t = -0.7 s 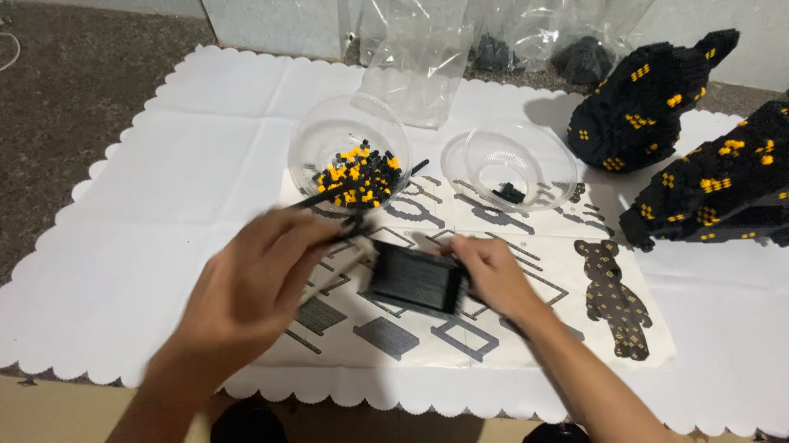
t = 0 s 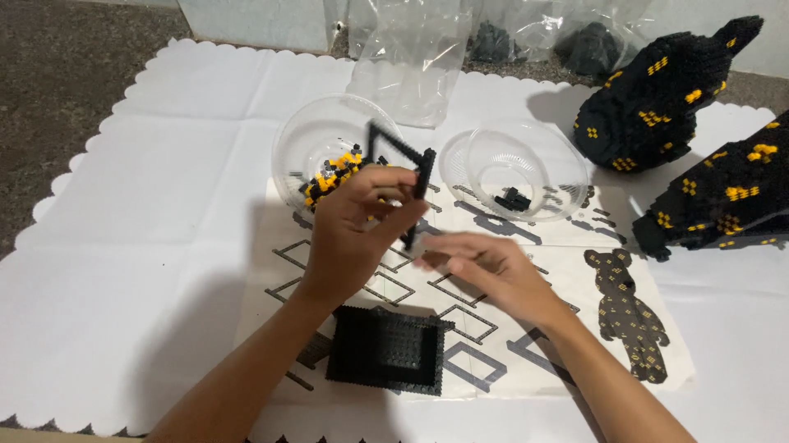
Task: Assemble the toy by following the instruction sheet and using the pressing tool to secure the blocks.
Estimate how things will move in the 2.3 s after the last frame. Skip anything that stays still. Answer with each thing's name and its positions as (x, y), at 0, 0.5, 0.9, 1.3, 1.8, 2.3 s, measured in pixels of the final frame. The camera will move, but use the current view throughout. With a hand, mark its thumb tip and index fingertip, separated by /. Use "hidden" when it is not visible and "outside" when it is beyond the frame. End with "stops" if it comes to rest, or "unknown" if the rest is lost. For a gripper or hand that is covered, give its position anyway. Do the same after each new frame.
black rectangular block frame: (397, 178) (405, 167) (365, 165) (360, 162) (406, 166) (438, 220)
black open box of blocks: (388, 351) (388, 351) (388, 351) (435, 332) (512, 314) (419, 320)
left hand: (417, 204)/(416, 182) (410, 199)/(408, 173) (395, 183)/(388, 161) (387, 178)/(383, 160) (412, 199)/(413, 178) (436, 245)/(452, 235)
right hand: (442, 260)/(416, 239) (432, 299)/(409, 272) (429, 306)/(404, 299) (462, 318)/(432, 287) (518, 395)/(548, 329) (447, 362)/(464, 298)

